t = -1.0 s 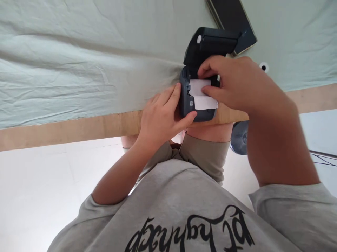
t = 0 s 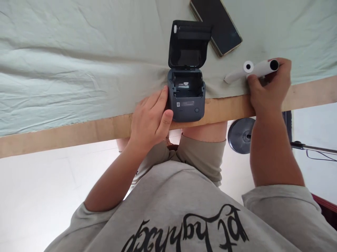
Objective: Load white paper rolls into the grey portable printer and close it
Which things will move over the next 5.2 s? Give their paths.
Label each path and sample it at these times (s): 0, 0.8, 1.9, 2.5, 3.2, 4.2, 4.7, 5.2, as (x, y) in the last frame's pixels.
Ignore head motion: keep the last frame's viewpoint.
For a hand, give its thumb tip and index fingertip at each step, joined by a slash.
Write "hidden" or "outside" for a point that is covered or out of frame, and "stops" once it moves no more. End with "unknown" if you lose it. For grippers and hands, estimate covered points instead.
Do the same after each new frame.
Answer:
white paper roll with narrow core: (239, 73) (240, 74) (202, 75) (190, 92) (192, 96) (190, 105) (192, 109) (190, 104)
right hand: (250, 83)/(268, 65) (231, 79)/(232, 64) (203, 85)/(200, 72) (195, 107)/(186, 107) (197, 116)/(187, 112) (198, 114)/(185, 111) (199, 118)/(193, 108) (211, 116)/(209, 121)

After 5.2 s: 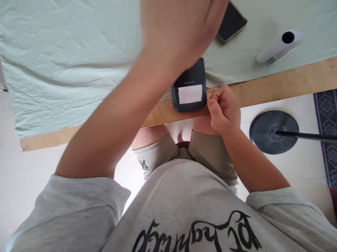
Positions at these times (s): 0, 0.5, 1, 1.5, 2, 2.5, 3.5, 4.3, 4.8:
grey portable printer: (189, 84) (189, 84) (187, 83) (188, 84) (187, 82) (186, 81) (182, 84) (183, 80) (184, 80)
white paper roll with narrow core: (190, 94) (190, 94) (190, 94) (190, 94) (190, 94) (190, 94) (186, 81) (231, 57) (222, 56)
right hand: (209, 100)/(211, 107) (211, 94)/(208, 99) (208, 92)/(192, 82) unknown

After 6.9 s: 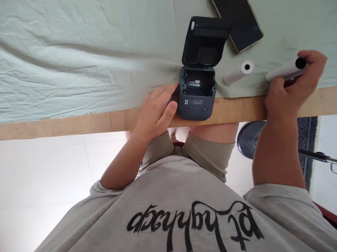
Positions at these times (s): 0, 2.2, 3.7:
white paper roll with wide black core: (287, 69) (201, 98) (200, 99)
left hand: (176, 105)/(183, 87) (216, 25)/(205, 49) (175, 97)/(175, 84)
right hand: (273, 90)/(296, 56) (206, 109)/(194, 106) (229, 94)/(221, 100)

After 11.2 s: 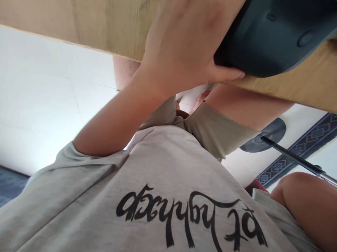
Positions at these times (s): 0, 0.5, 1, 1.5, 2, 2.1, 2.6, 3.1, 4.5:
grey portable printer: (279, 31) (274, 34) (300, 5) outside outside outside outside hidden hidden
left hand: (247, 73)/outside (253, 76)/outside (245, 84)/outside (241, 82)/outside (241, 81)/outside (242, 81)/outside (238, 79)/outside (259, 53)/outside unknown

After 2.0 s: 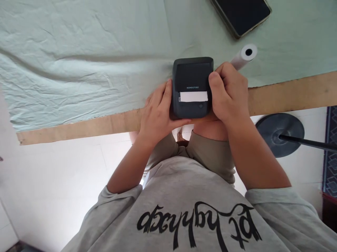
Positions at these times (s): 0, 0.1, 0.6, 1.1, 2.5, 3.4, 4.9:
white paper roll with wide black core: (193, 97) (193, 97) (193, 97) (193, 97) (306, 39) (282, 46) (282, 46)
white paper roll with narrow core: (243, 57) (243, 57) (243, 57) (243, 57) (243, 57) (234, 64) (191, 86)
left hand: (194, 123)/(175, 80) (194, 122)/(176, 80) (192, 122)/(178, 80) (188, 115)/(174, 83) (175, 111)/(172, 83) (176, 110)/(173, 83) (174, 107)/(176, 83)
right hand: (210, 70)/(216, 88) (211, 67)/(216, 88) (208, 76)/(215, 88) (207, 67)/(229, 67) (266, 56)/(293, 41) (229, 75)/(229, 48) (193, 103)/(185, 100)

